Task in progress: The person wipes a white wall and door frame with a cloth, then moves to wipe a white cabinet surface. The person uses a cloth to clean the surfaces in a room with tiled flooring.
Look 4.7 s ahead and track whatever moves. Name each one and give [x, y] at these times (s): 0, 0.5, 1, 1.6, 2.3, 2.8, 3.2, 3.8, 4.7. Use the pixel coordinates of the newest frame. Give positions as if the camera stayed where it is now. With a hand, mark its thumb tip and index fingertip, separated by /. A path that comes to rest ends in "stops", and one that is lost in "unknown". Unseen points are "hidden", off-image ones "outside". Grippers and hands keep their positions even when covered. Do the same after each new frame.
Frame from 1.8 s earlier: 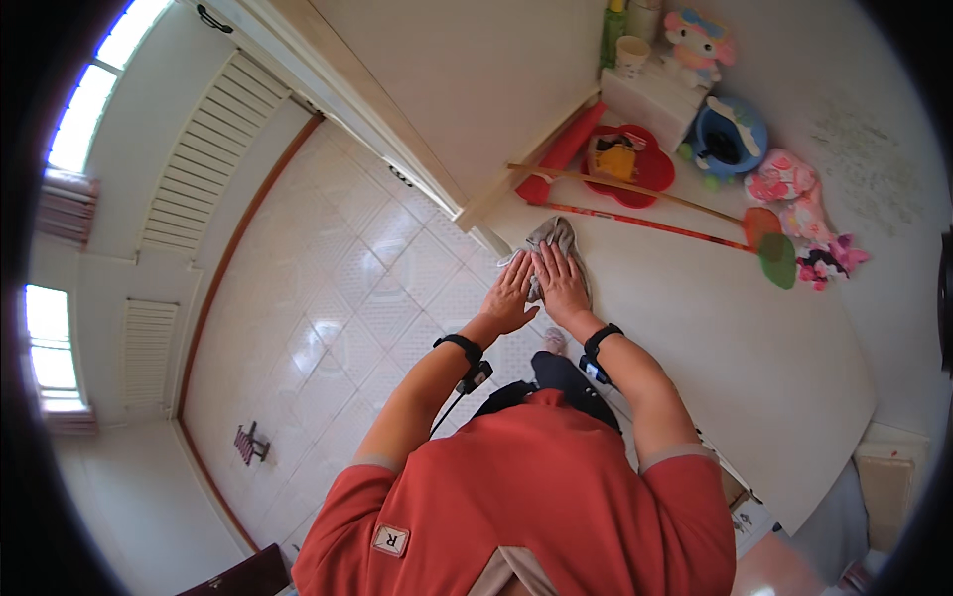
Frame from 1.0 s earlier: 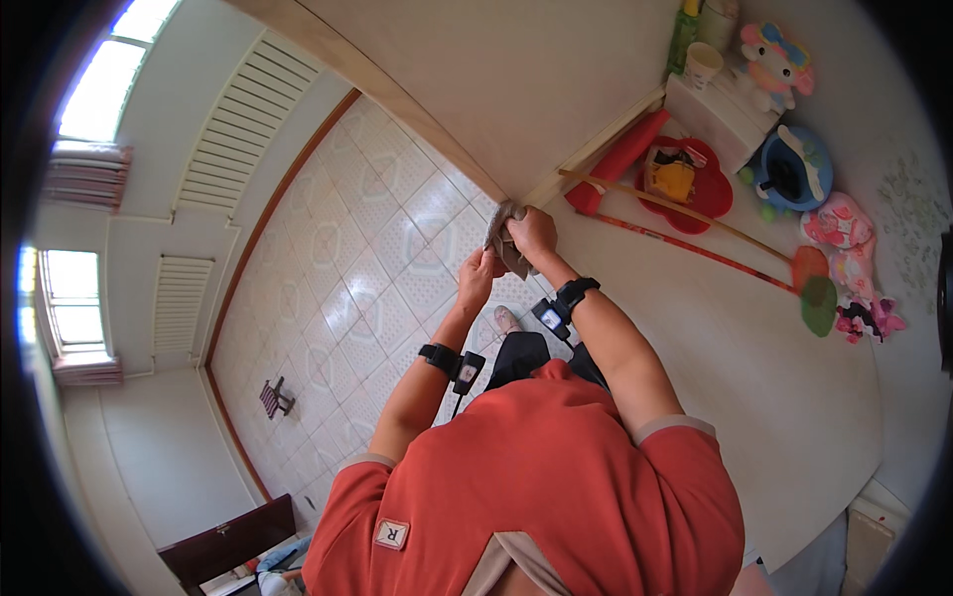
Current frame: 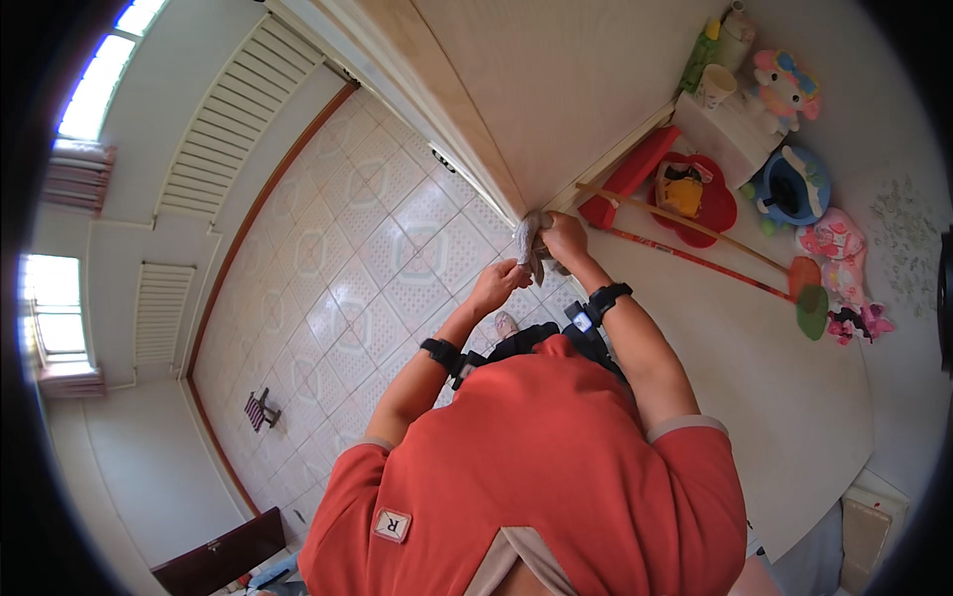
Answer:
left hand: [521, 265]/[529, 275] [522, 264]/[529, 273] [521, 263]/[526, 277] [516, 264]/[524, 276] [513, 267]/[520, 277] [514, 266]/[520, 276] [515, 265]/[521, 277] [511, 266]/[518, 278] [479, 245]/[491, 254]
right hand: [538, 228]/[541, 220] [536, 230]/[541, 226] [537, 234]/[538, 232] [538, 235]/[536, 234] [542, 237]/[540, 233] [541, 237]/[540, 237] [539, 236]/[536, 236] [537, 237]/[532, 236] [529, 240]/[526, 235]

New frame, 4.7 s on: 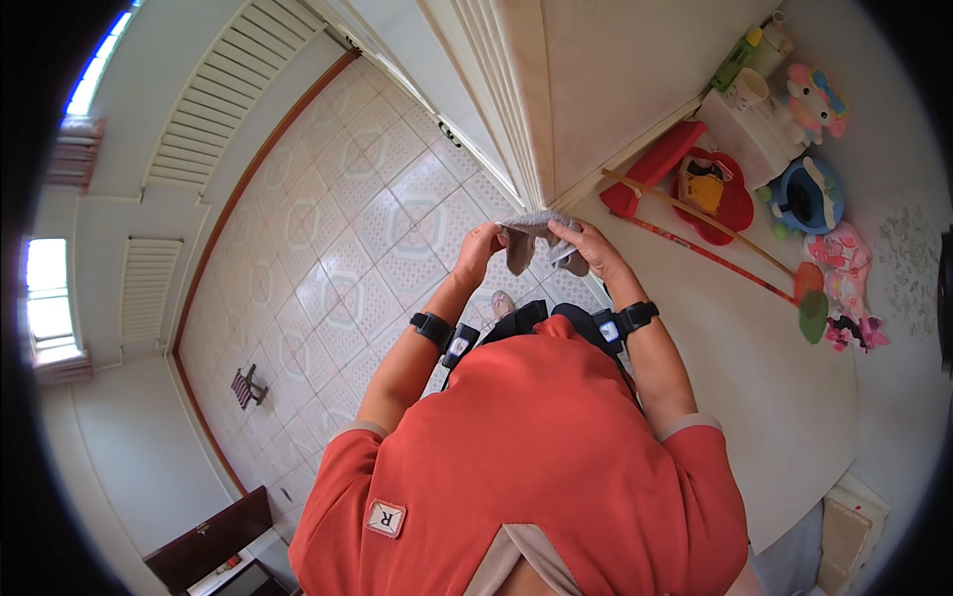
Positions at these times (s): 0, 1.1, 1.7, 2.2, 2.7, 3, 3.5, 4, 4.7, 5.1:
left hand: [495, 225]/[506, 235] [533, 207]/[535, 208] [534, 207]/[537, 210] [535, 208]/[535, 210] [523, 223]/[520, 225] [557, 246]/[551, 245] [541, 246]/[536, 249] [513, 242]/[512, 249] [461, 235]/[466, 242] [446, 243]/[456, 246]

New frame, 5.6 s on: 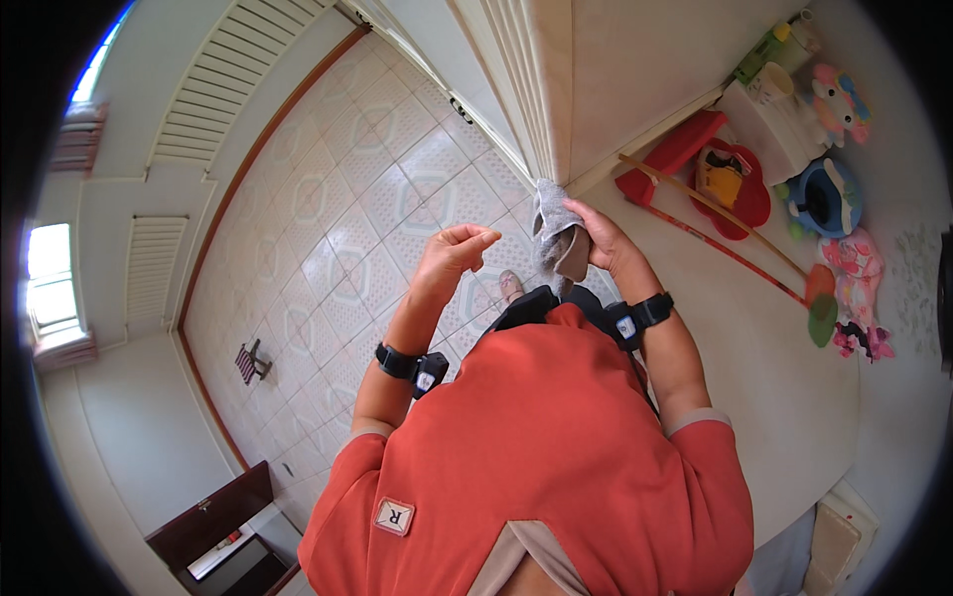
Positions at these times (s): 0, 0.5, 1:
left hand: [491, 232]/[494, 241] [534, 240]/[533, 245] [535, 243]/[535, 245]

